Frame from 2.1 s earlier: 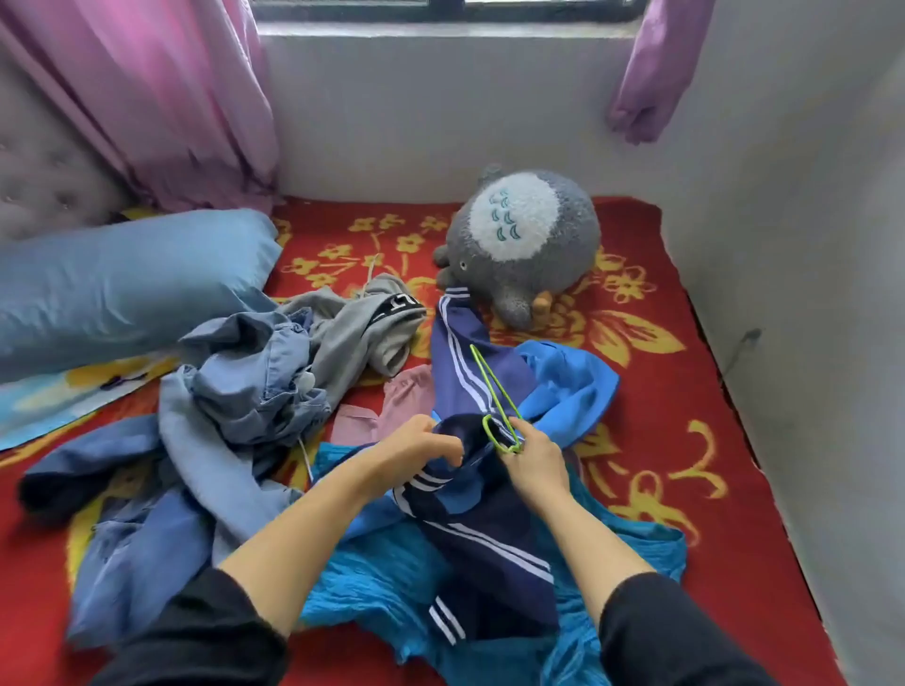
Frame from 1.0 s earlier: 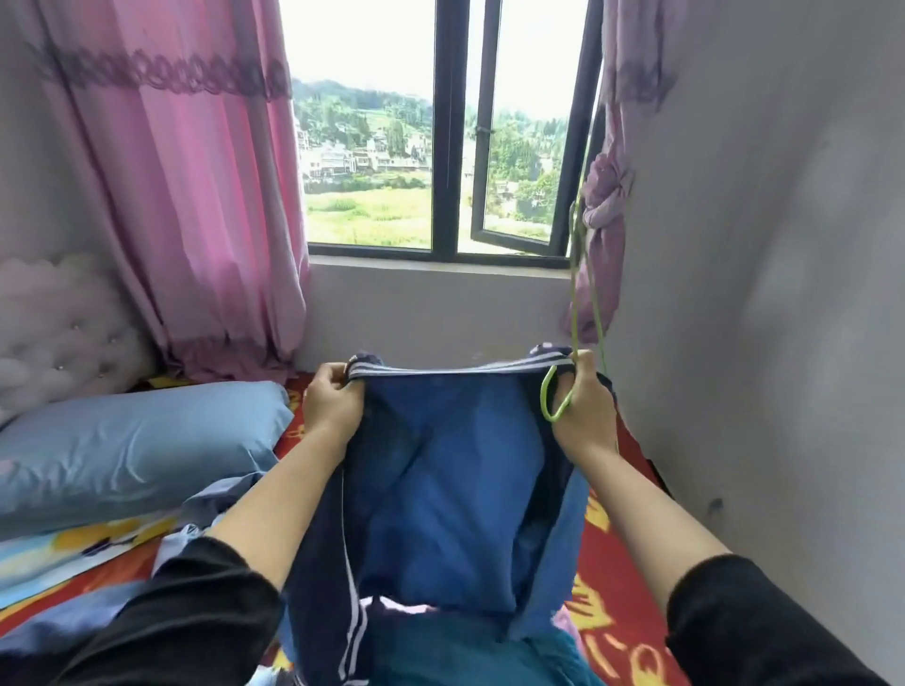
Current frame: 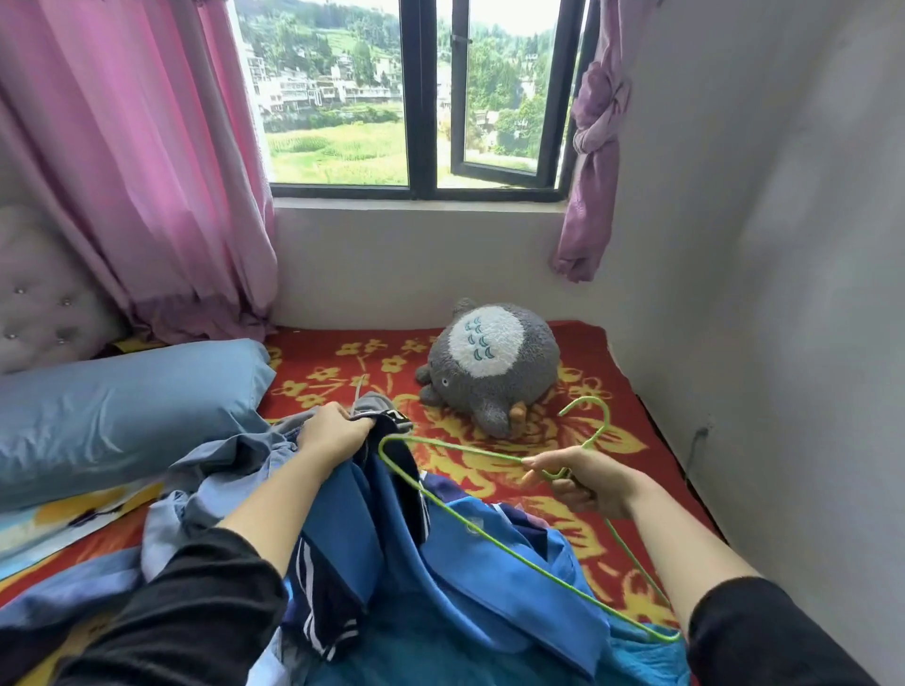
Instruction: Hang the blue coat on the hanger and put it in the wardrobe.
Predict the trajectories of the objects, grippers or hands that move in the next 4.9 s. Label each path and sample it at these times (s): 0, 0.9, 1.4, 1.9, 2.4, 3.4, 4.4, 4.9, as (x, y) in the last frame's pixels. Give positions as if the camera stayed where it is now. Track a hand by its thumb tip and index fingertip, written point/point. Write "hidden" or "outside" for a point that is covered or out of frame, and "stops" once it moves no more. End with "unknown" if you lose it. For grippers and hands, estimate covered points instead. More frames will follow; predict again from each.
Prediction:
blue and navy jacket: (424, 552) (418, 578) (412, 595) (451, 581) (460, 571) (424, 578) hidden hidden
green hanger: (544, 502) (454, 525) (426, 572) (425, 545) (433, 496) (394, 429) hidden hidden
left hand: (371, 416)/(354, 431) (389, 470)/(402, 464) (347, 490)/(372, 504) (337, 495)/(311, 504) (375, 469)/(353, 491) (328, 438)/(317, 447) unknown
right hand: (521, 464)/(519, 487) (441, 508)/(423, 501) (419, 538)/(426, 545) (512, 485)/(502, 488) (589, 484)/(565, 479) (495, 389)/(492, 386) unknown

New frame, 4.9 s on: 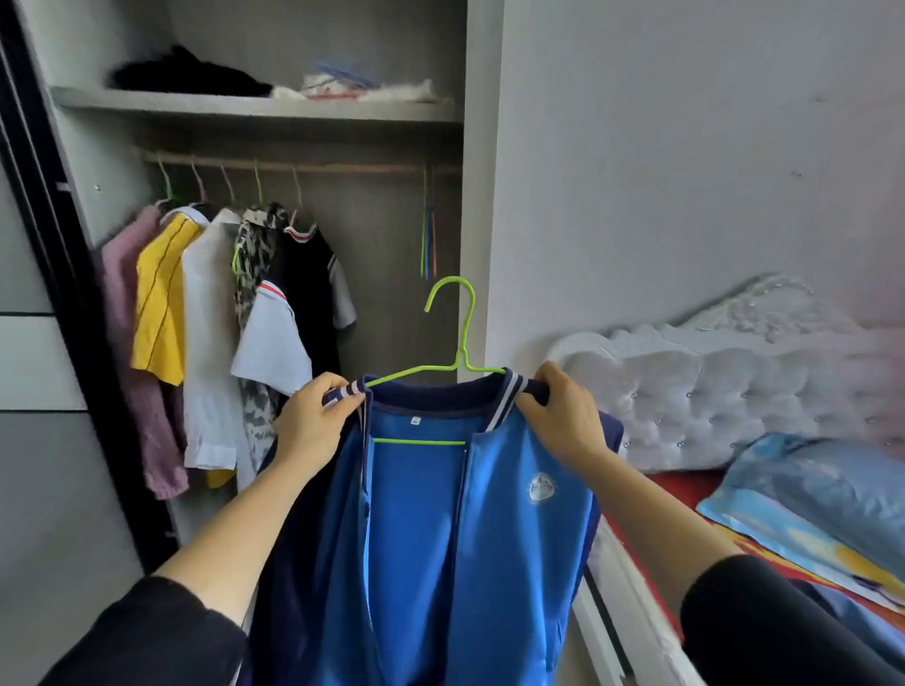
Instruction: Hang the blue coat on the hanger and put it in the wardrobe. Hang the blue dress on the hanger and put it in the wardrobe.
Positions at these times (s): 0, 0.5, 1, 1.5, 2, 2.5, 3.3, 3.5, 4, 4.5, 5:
blue and navy jacket: (431, 537) (423, 467) (407, 397) (368, 313) (341, 281) (352, 297) (342, 303) (345, 297) stops
green hanger: (452, 399) (411, 390) (398, 316) (373, 232) (339, 208) (340, 221) (343, 225) (344, 220) (341, 213) stops
green hanger: (424, 240) (424, 240) (424, 240) (424, 240) (424, 240) (424, 240) (424, 240) (424, 240) (423, 240) (408, 227) (419, 281)
left hand: (359, 392)/(350, 399) (358, 378)/(354, 384) (371, 312)/(363, 299) (345, 235)/(348, 216) (306, 194)/(307, 157) (330, 200)/(333, 193) (335, 205)/(337, 195) (339, 203)/(330, 182) (361, 199)/(357, 155) (362, 199)/(357, 156) (394, 222)/(398, 204)
right hand: (527, 394)/(540, 395) (439, 371)/(450, 373) (409, 304)/(413, 305) (370, 226)/(365, 227) (343, 206)/(337, 207) (340, 220)/(342, 232) (332, 228)/(340, 247) (360, 223)/(363, 225) (425, 217)/(426, 205) (400, 193)/(401, 199) (406, 243)/(410, 265)

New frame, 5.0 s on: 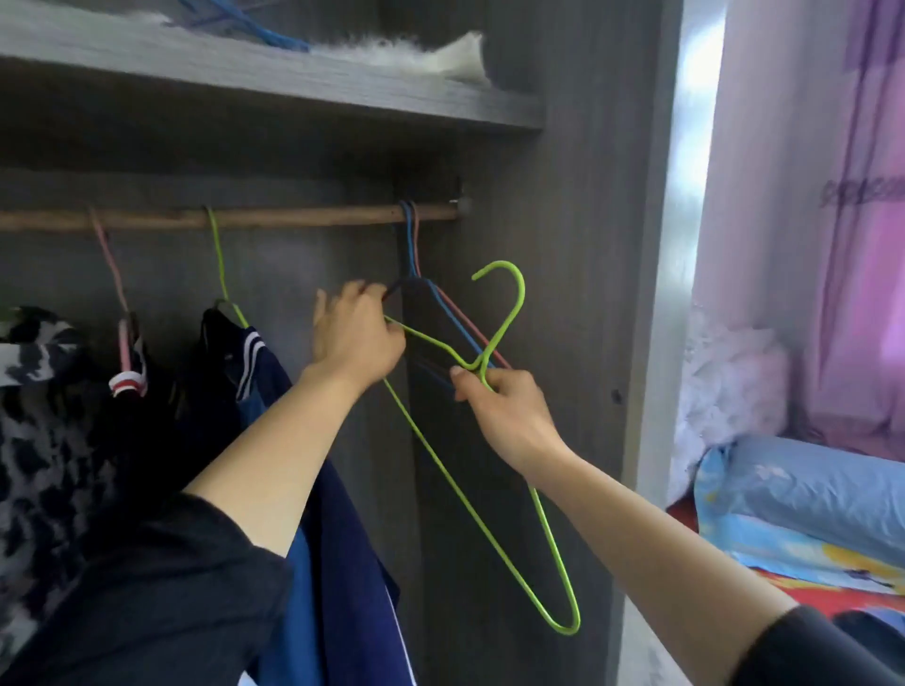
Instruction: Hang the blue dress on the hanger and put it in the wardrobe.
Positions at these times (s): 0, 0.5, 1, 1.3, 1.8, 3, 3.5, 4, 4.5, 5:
green hanger: (481, 431) outside outside hidden hidden hidden hidden hidden hidden outside
left hand: (388, 321)/(380, 282) (698, 634)/(666, 577) outside outside unknown
right hand: (456, 365)/(470, 408) outside outside unknown

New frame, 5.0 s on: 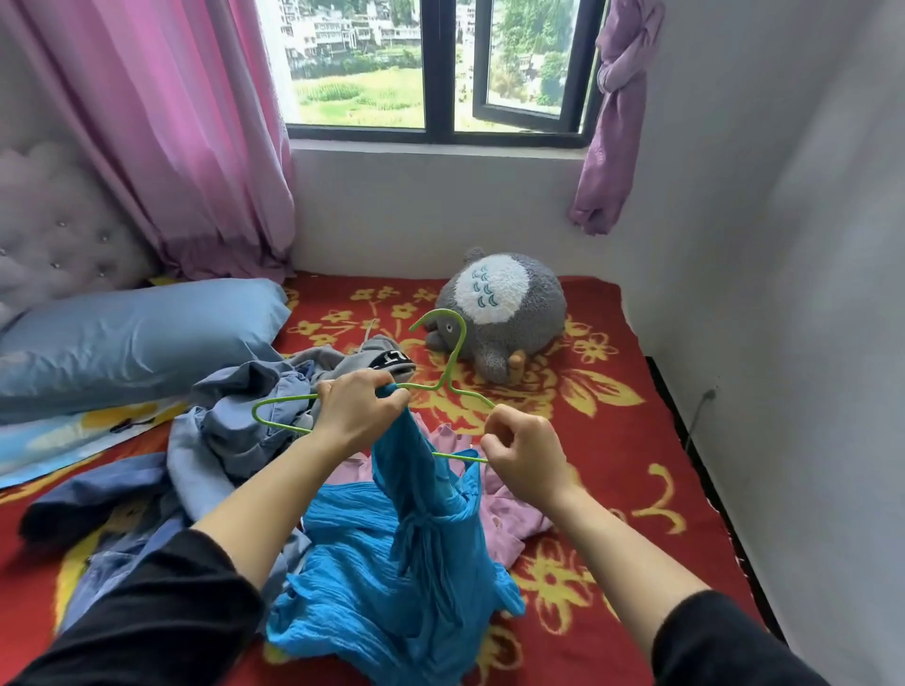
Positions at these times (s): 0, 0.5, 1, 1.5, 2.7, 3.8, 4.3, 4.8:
green hanger: (417, 417) (397, 426) (316, 442) (329, 447) outside hidden hidden hidden
turquoise blue dress: (403, 552) (391, 567) (384, 553) (395, 553) (137, 569) hidden hidden hidden
left hand: (400, 385)/(387, 403) (342, 398)/(318, 421) (265, 427)/(261, 453) (279, 424)/(277, 441) outside unknown
right hand: (492, 438)/(493, 445) (440, 471)/(469, 487) (488, 468)/(490, 472) (489, 448)/(486, 453) (38, 318)/(17, 314) unknown

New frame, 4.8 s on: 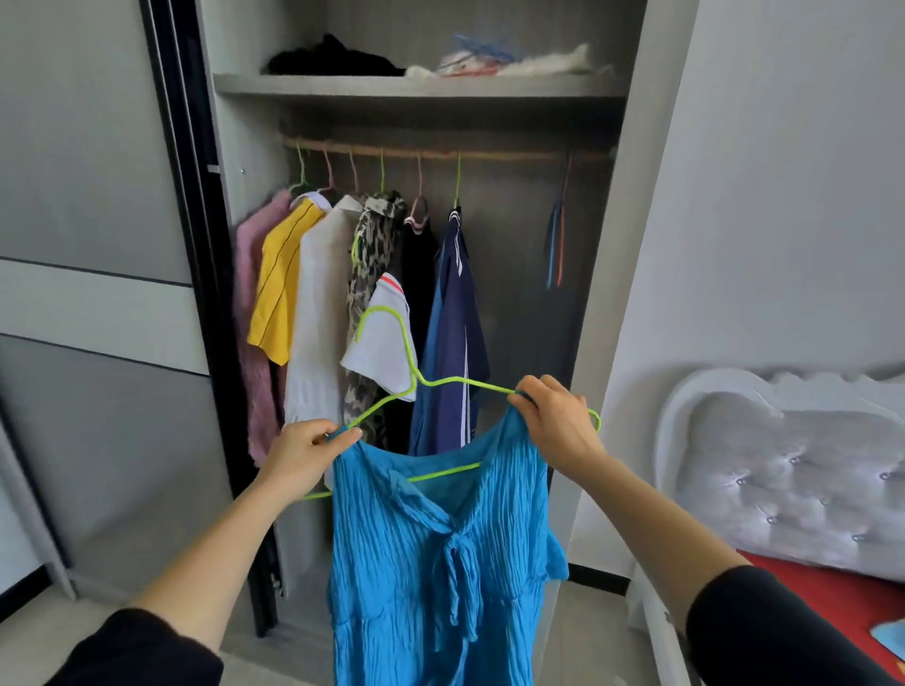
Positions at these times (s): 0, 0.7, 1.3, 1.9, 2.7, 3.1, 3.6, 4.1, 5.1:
green hanger: (431, 421) (487, 390) (530, 336) (495, 248) (479, 222) (460, 220) stops
turquoise blue dress: (441, 566) (463, 489) (512, 466) (468, 336) (475, 279) (452, 272) (440, 267) stops
blue hanger: (553, 243) (553, 243) (553, 243) (553, 243) (553, 243) (553, 243) (553, 243) (552, 238) (515, 221)
left hand: (357, 427)/(330, 457) (449, 388)/(445, 397) (454, 361)/(469, 338) (464, 249)/(472, 235) (461, 189)/(465, 143) (447, 184)/(450, 138) (451, 184)/(448, 141) stops
right hand: (513, 391)/(518, 404) (527, 382)/(523, 390) (568, 323)/(570, 335) (519, 225)/(524, 227) (485, 210)/(487, 212) (470, 209)/(468, 210) (498, 197)/(506, 205) (562, 206)/(566, 197) (517, 176)/(525, 180)

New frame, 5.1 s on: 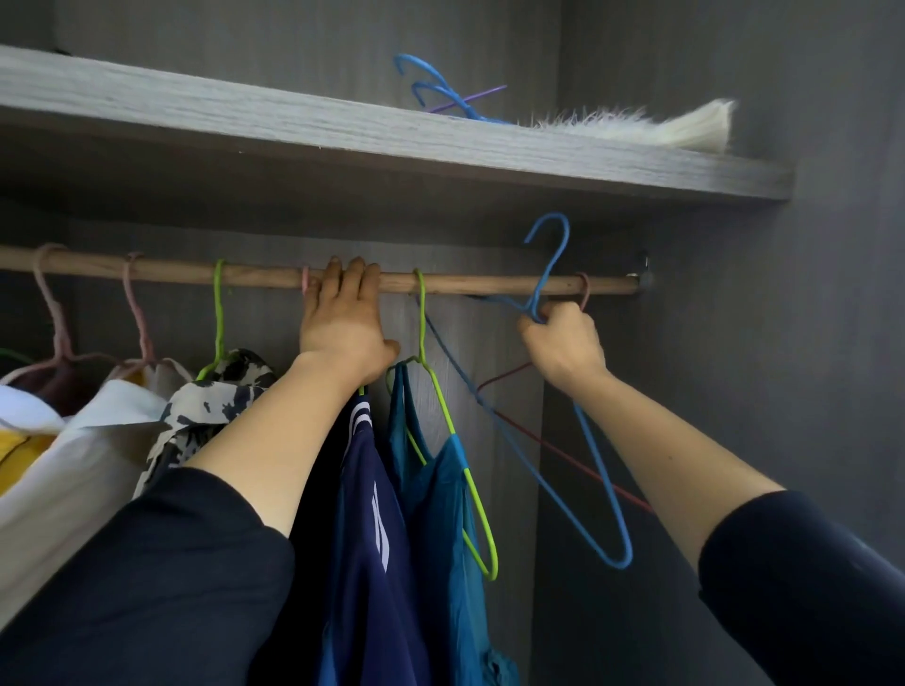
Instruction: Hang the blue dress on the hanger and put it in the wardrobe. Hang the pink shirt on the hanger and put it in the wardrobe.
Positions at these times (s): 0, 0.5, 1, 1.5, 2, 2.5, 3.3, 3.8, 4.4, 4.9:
blue hanger: (544, 403) (579, 536) outside hidden hidden hidden hidden hidden hidden hidden
left hand: (392, 338)/(369, 255) (440, 358)/(421, 302) (656, 649)/(655, 593) unknown
right hand: (525, 320)/(525, 324) (530, 425)/(539, 445) outside unknown

